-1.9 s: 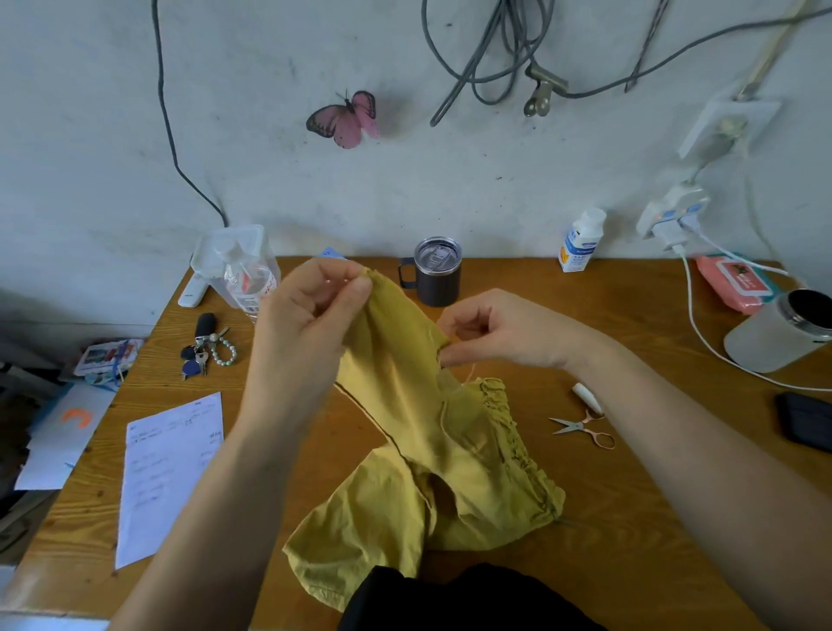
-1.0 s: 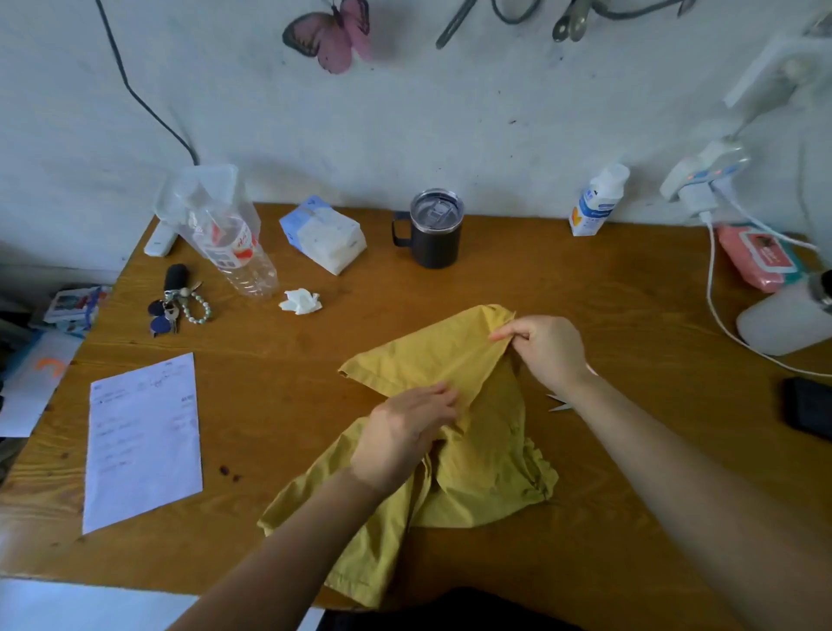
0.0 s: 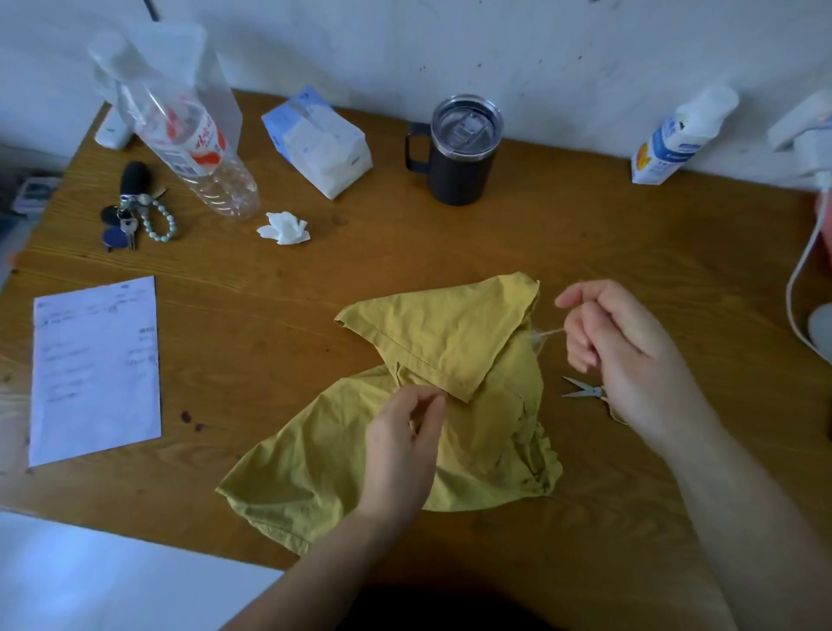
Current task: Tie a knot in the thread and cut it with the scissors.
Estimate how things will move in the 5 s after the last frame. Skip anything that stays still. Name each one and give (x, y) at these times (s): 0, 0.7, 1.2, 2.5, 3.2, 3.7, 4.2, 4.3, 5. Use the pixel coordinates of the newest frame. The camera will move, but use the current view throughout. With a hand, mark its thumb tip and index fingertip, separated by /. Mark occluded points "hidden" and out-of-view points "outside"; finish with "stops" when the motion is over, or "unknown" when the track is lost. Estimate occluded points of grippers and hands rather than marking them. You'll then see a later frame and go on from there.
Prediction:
needle with thread: (556, 325) (496, 465) (467, 394) (492, 383) (502, 382) (500, 388) (502, 389) (505, 390) (587, 369)
left hand: (437, 400)/(450, 401) (424, 397)/(445, 396) (414, 402)/(431, 414) (414, 373)/(422, 373) (406, 376)/(415, 379) (436, 399)/(449, 413) (478, 384)/(473, 395) (475, 386)/(474, 397) (440, 367)/(444, 380)
right hand: (581, 299)/(551, 312) (522, 463)/(494, 462) (477, 393)/(469, 397) (511, 354)/(498, 363) (525, 355)/(515, 365) (523, 359)/(512, 369) (523, 360)/(515, 372) (527, 357)/(517, 369) (624, 343)/(615, 347)

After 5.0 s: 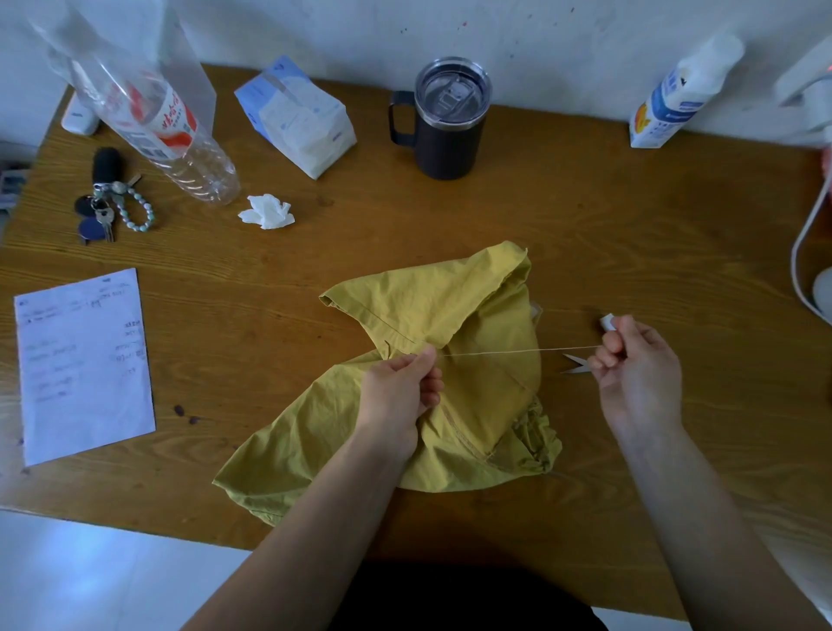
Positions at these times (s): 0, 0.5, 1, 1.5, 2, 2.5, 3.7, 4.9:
needle with thread: (585, 346) (602, 344) (595, 341) (436, 342) (446, 340) (397, 319) stops
small rose-gold scissors: (581, 364) (581, 364) (581, 364) (586, 366) (589, 367) (591, 368) (555, 380) (577, 383)
left hand: (434, 350)/(438, 363) (431, 350)/(437, 363) (436, 354)/(442, 368) (421, 346)/(429, 350) (435, 344)/(447, 354) (399, 325)/(409, 334) (399, 331)/(410, 338) (395, 325)/(406, 331)
right hand: (623, 316)/(614, 322) (650, 314)/(637, 318) (628, 302)/(617, 307) (452, 331)/(447, 342) (459, 317)/(449, 329) (614, 371)/(611, 358) (563, 387)/(574, 368) (587, 399)/(598, 404)

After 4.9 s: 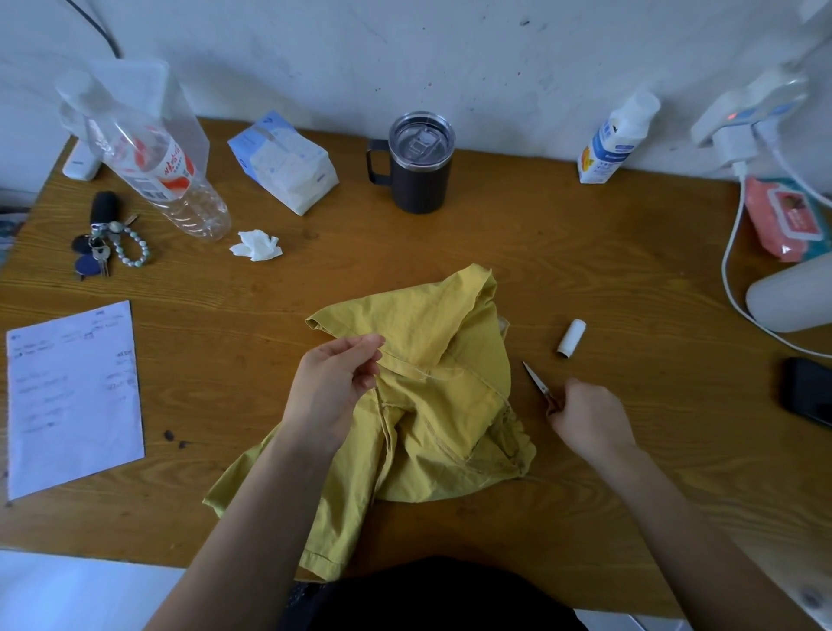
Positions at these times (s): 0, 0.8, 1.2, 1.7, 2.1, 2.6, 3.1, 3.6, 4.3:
needle with thread: (380, 338) (248, 259) (218, 250) (218, 252) (216, 254) (211, 255) (213, 255) (233, 266) (308, 283)
small rose-gold scissors: (543, 389) (529, 389) (530, 386) (470, 377) (403, 412) (405, 391) (406, 381) (427, 374) (608, 378)
left hand: (376, 340)/(386, 344) (254, 267)/(256, 274) (234, 268)/(239, 276) (236, 269)/(240, 275) (232, 274)/(237, 279) (227, 273)/(232, 278) (229, 274)/(234, 280) (246, 279)/(250, 286) (316, 303)/(321, 309)
right hand: (557, 406)/(566, 410) (537, 415)/(545, 414) (538, 405)/(546, 397) (458, 413)/(453, 402) (400, 422)/(386, 445) (402, 386)/(393, 419) (402, 388)/(404, 413) (413, 398)/(413, 400) (595, 382)/(600, 374)

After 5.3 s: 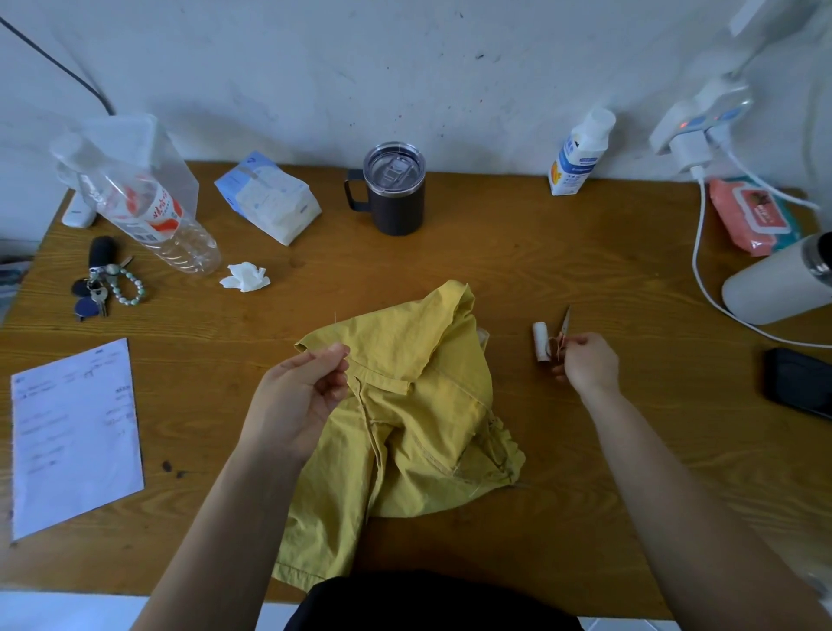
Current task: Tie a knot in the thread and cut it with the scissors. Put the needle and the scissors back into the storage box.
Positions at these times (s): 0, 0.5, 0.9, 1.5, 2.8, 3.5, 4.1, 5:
needle with thread: (337, 327) (335, 329) (338, 335) (311, 424) outside outside outside outside
small rose-gold scissors: (562, 336) (556, 322) (541, 325) (474, 414) outside outside outside outside
white thread spool: (541, 341) (537, 334) (533, 339) (471, 468) outside outside outside outside
left hand: (341, 350)/(352, 352) (338, 351)/(348, 353) (339, 355)/(350, 358) (315, 446)/(326, 452) outside outside outside outside
right hand: (572, 338)/(568, 340) (525, 336)/(561, 337) (532, 340)/(546, 349) (473, 439)/(467, 444) outside outside outside outside

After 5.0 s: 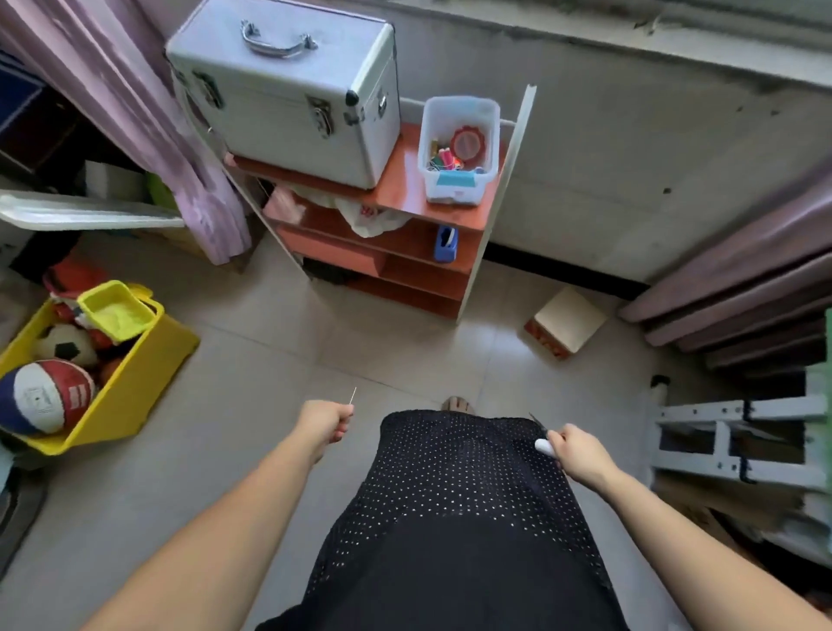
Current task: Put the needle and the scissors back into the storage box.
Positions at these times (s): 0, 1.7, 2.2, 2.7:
small rose-gold scissors: (541, 428) (456, 147) hidden hidden
white thread spool: (545, 446) (455, 162) (465, 152) (457, 163)
left hand: (351, 415)/(350, 417) (414, 142)/(414, 139) (440, 150)/(440, 142) (441, 153)/(449, 159)
right hand: (550, 430)/(560, 450) (460, 153)/(456, 162) (468, 146)/(463, 155) (470, 157)/(464, 165)

